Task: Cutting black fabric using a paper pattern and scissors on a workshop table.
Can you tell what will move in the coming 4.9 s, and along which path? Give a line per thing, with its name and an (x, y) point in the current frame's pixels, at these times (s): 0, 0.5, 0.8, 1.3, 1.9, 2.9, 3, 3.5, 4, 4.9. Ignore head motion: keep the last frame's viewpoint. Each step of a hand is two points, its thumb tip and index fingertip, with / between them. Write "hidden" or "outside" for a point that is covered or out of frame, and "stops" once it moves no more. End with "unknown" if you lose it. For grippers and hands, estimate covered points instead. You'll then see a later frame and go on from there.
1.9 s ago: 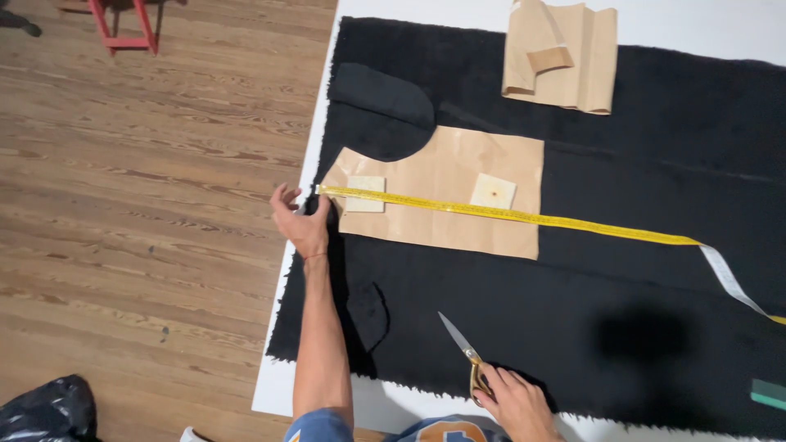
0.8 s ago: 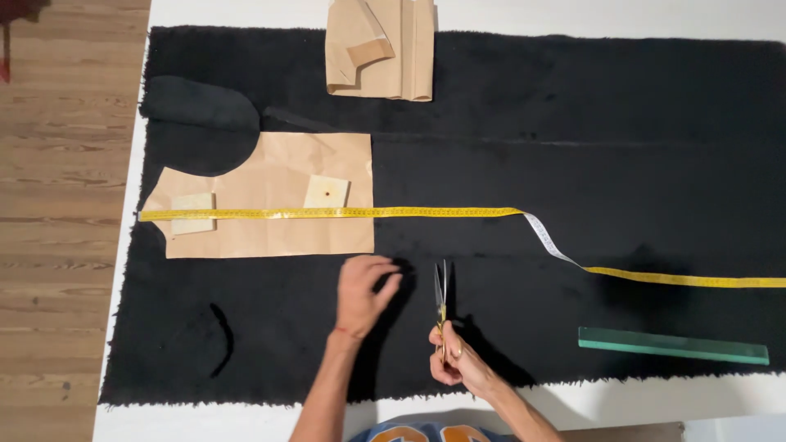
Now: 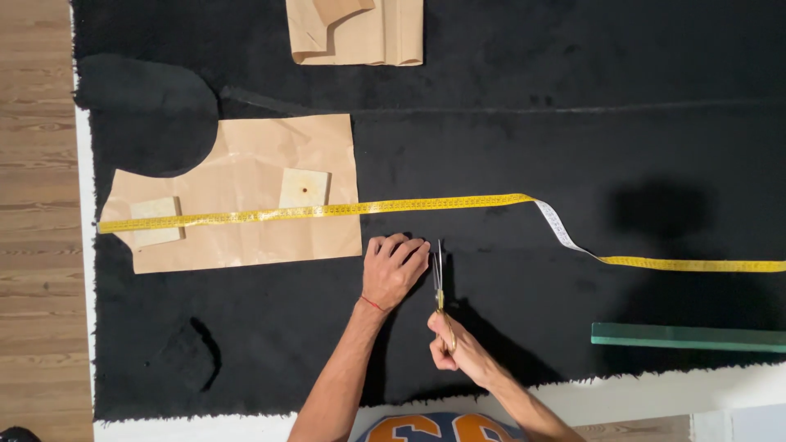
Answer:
gold-handled scissors: (440, 298) (448, 305) (439, 292) (442, 287) (439, 288) (440, 279) (440, 275) (439, 268) (440, 269) (446, 294)
yellow measuring tape: (494, 200) (494, 200) (494, 200) (494, 200) (494, 200) (494, 200) (494, 200) (494, 200) (492, 200) (604, 285)
left hand: (425, 256)/(426, 245) (426, 249)/(430, 234) (428, 250)/(429, 236) (426, 249)/(430, 234) (426, 250)/(428, 235) (424, 255)/(428, 241) (425, 254)/(428, 241) (426, 257)/(428, 244) (370, 209)/(366, 192) (461, 281)/(478, 265)
right hand: (439, 314)/(438, 336) (451, 322)/(448, 345) (440, 309)/(437, 332) (445, 302)/(443, 327) (439, 303)/(437, 326) (436, 296)/(438, 314) (439, 292)/(438, 311) (434, 285)/(434, 303) (432, 285)/(435, 302) (438, 287)/(434, 295)

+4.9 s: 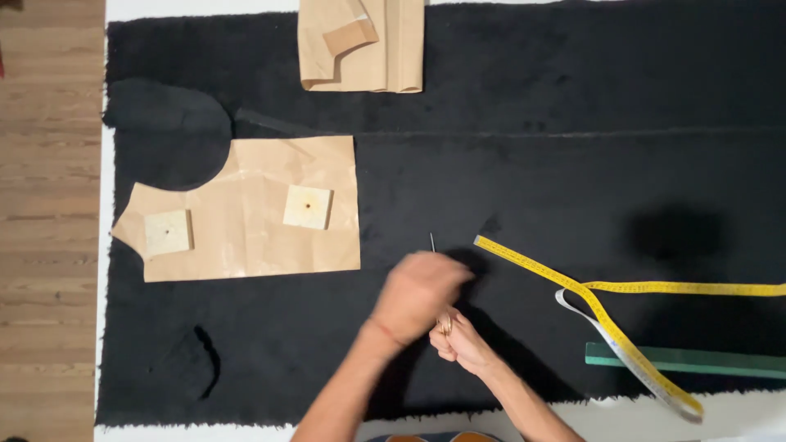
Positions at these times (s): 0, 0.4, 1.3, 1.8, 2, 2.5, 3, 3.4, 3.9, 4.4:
gold-handled scissors: (443, 314) (437, 279) (434, 287) (431, 280) (432, 275) (433, 267) (433, 262) (433, 253) (432, 235) (431, 225)
left hand: (457, 299)/(473, 283) (421, 292)/(425, 269) (415, 264)/(420, 243) (416, 265)/(418, 248) (417, 264)/(420, 248) (419, 266)/(421, 250) (421, 267)/(422, 252) (421, 263)/(420, 257) stops
right hand: (436, 307)/(432, 315) (441, 295)/(433, 316) (442, 294)/(436, 322) (435, 293)/(429, 318) (432, 288)/(428, 310) (431, 283)/(428, 303) (428, 274)/(422, 293) (428, 264)/(421, 281) (432, 248)/(428, 271) (427, 236)/(425, 260)

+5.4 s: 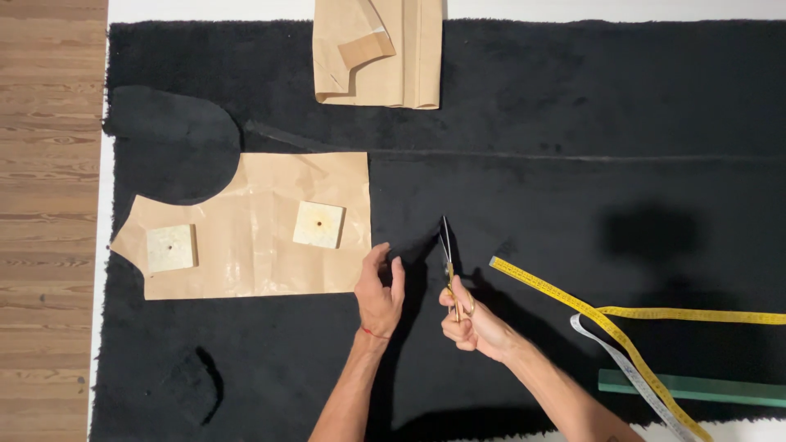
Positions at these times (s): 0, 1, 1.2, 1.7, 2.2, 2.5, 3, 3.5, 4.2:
gold-handled scissors: (451, 270) (444, 237) (443, 237) (443, 232) (444, 226) (444, 216) (445, 211) (445, 193) (446, 200)
left hand: (398, 262)/(385, 248) (458, 331)/(450, 290) (462, 332)/(451, 289) (463, 333)/(451, 291) (462, 332)/(453, 288) (463, 333)/(454, 284) (463, 331)/(456, 279) (462, 329)/(455, 279) (441, 298)/(438, 277)
right hand: (460, 275)/(453, 309) (449, 241)/(447, 272) (444, 245)/(437, 273) (444, 243)/(440, 269) (441, 238)/(436, 259) (443, 229)/(439, 251) (441, 219)/(439, 241) (443, 203)/(442, 227) (452, 202)/(448, 234)

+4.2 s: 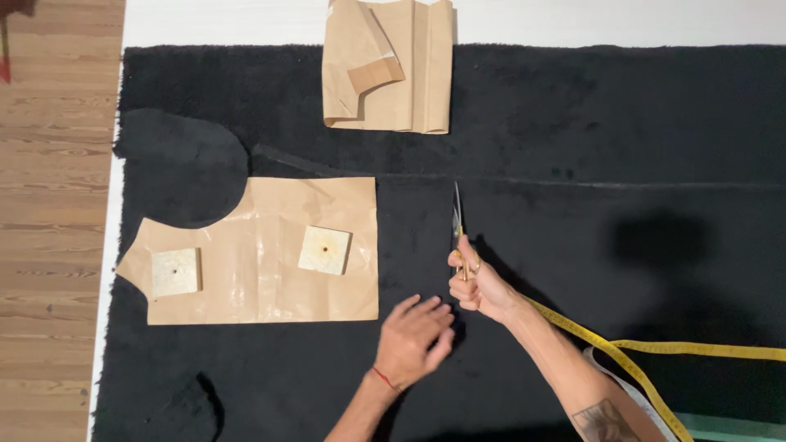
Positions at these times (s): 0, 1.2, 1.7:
gold-handled scissors: (461, 232) (460, 208) (477, 221)
left hand: (454, 335)/(451, 313) (465, 305)/(445, 278) (429, 188)/(431, 169)
right hand: (466, 235)/(462, 267) (461, 217)/(459, 245) (491, 222)/(491, 254)

